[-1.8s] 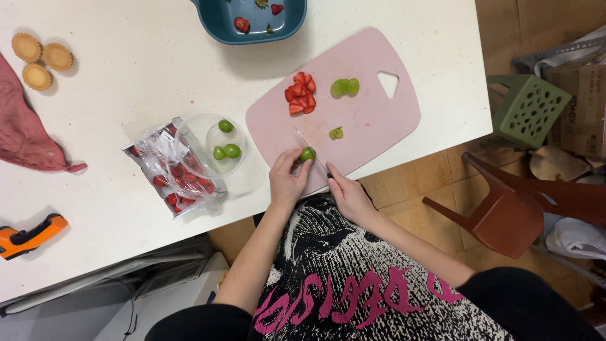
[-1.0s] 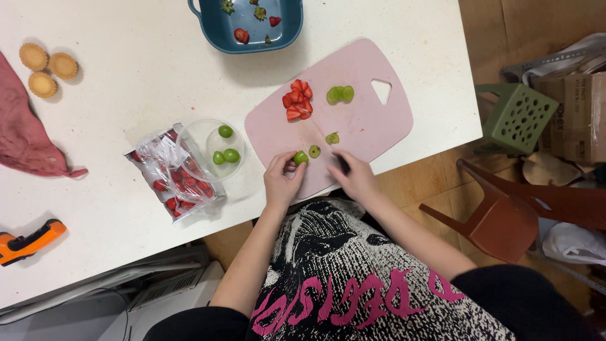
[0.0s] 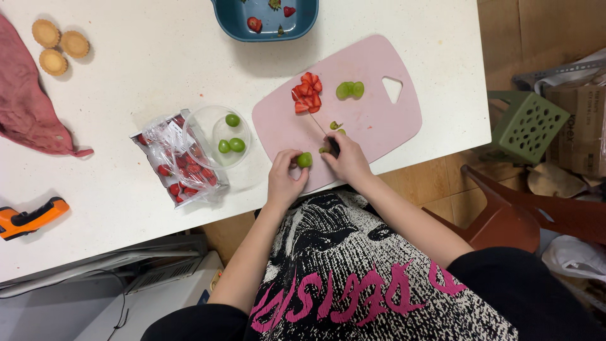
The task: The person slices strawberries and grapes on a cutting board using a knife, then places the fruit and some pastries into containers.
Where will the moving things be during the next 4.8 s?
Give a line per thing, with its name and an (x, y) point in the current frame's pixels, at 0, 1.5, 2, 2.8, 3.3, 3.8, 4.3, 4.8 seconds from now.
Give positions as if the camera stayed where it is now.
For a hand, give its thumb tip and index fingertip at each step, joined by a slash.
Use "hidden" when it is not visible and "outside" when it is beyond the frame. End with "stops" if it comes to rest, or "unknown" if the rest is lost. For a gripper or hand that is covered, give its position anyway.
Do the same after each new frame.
black-handled knife: (324, 134) (329, 115) (347, 104) (331, 113) (378, 3) (347, 111) (321, 166) (322, 166)
green grape end scraps: (336, 126) (337, 130) (342, 131) (345, 134) (333, 52) (268, 22) stops
right hand: (323, 155)/(328, 138) (338, 139)/(337, 121) (346, 129)/(349, 113) (342, 139)/(344, 120) (339, 55)/(351, 37) (358, 120)/(348, 135) (333, 185)/(328, 173) (333, 185)/(328, 173)

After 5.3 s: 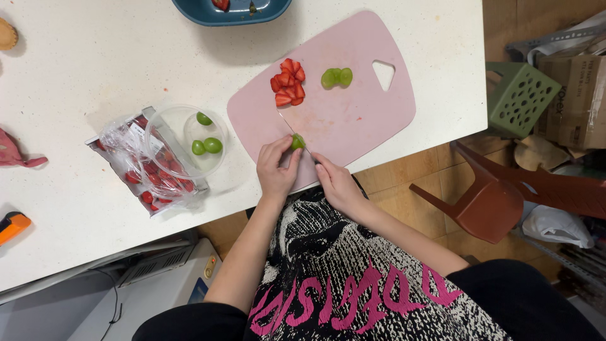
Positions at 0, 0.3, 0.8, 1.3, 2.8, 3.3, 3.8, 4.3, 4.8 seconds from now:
black-handled knife: (306, 149) (310, 153) (327, 170) (320, 159) (320, 166) (327, 164) (310, 157) (307, 154) (323, 171)
right hand: (318, 165)/(313, 154) (322, 171)/(318, 161) (340, 187)/(341, 186) (336, 179)/(325, 173) (331, 181)/(330, 181) (341, 183)/(333, 183) (324, 174)/(321, 172) (320, 170)/(317, 167) (336, 189)/(336, 189)

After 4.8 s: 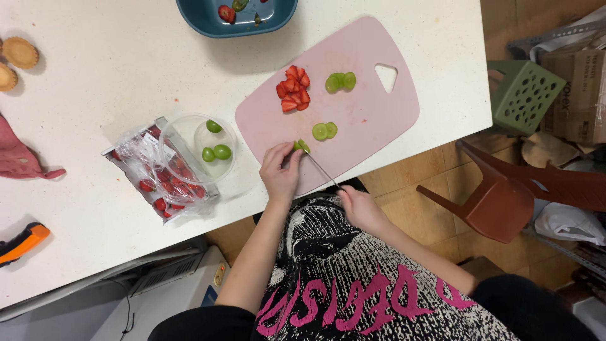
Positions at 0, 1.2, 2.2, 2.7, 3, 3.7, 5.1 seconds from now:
black-handled knife: (328, 175) (313, 165) (310, 161) (309, 159) (310, 162) (329, 171) (336, 135)
left hand: (300, 151)/(292, 145) (299, 153)/(294, 148) (298, 154)/(294, 149) (298, 153)/(294, 149) (298, 153)/(295, 150) (295, 152)/(291, 142) (304, 144)/(299, 134)
right hand: (340, 192)/(341, 192) (326, 181)/(323, 176) (322, 176)/(319, 172) (321, 175)/(318, 171) (322, 176)/(320, 174) (344, 189)/(339, 195) (340, 152)/(339, 157)

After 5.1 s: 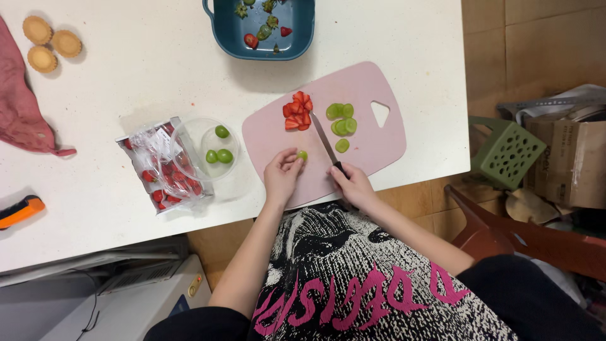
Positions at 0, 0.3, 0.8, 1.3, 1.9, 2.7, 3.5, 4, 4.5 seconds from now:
black-handled knife: (330, 154) (339, 151) (367, 151) (345, 128) (358, 125) (350, 171) (342, 185) (335, 179) (348, 198)
green grape: (211, 156) (211, 156) (211, 156) (211, 156) (248, 163) (306, 174) (326, 171) stops
left hand: (301, 159)/(297, 150) (309, 163)/(308, 157) (312, 318)/(317, 312) (272, 198)/(274, 188) (206, 152)/(208, 141) (307, 185)/(306, 164) (325, 178)/(322, 169) (324, 178)/(320, 168) (323, 176)/(318, 167)
right hand: (332, 170)/(330, 175) (334, 168)/(330, 174) (357, 164)/(351, 167) (336, 152)/(351, 141) (344, 149)/(355, 145) (338, 191)/(340, 192) (351, 202)/(341, 202) (345, 196)/(339, 197) (362, 216)/(358, 221)

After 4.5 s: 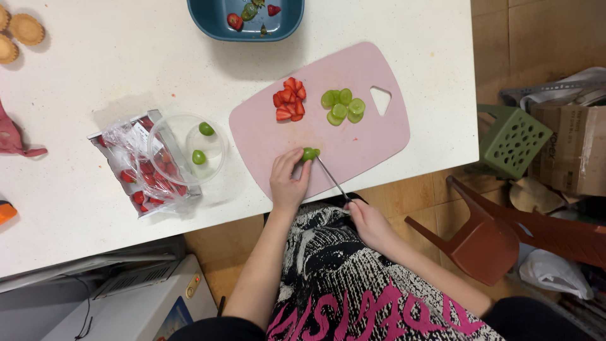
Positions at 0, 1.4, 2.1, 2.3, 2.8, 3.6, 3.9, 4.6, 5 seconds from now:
black-handled knife: (337, 185) (325, 122) (331, 128) (319, 164) (318, 169) (314, 163) (334, 188) (322, 136) (345, 129)
thin green grape slice: hidden hidden hidden hidden hidden hidden (313, 156) (319, 149) (327, 164)
right hand: (352, 204)/(348, 209) (325, 147)/(329, 144) (342, 140)/(335, 152) (333, 186)/(326, 177) (332, 191)/(326, 180) (326, 181)/(322, 175) (347, 203)/(342, 202) (327, 156)/(331, 145) (332, 162)/(337, 163)

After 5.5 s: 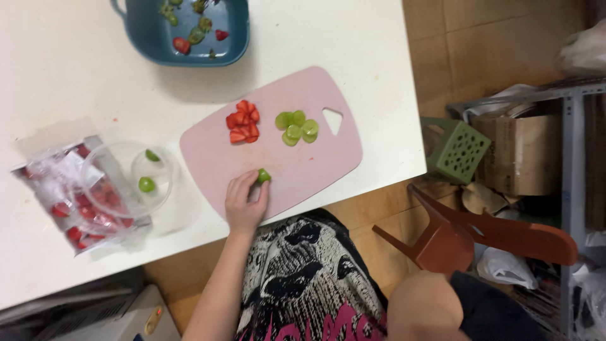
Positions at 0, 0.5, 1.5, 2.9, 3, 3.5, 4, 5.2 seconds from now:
black-handled knife: (291, 168) (281, 186) (278, 183) (278, 188) (278, 187) (270, 179) (273, 181) (273, 184)
right hand: (393, 304)/(387, 321) (294, 202)/(287, 209) (290, 198)/(292, 207) (291, 204)/(290, 212) (291, 203)/(290, 210) (283, 196)/(286, 204) (287, 199)/(290, 208) (284, 199)/(285, 206)

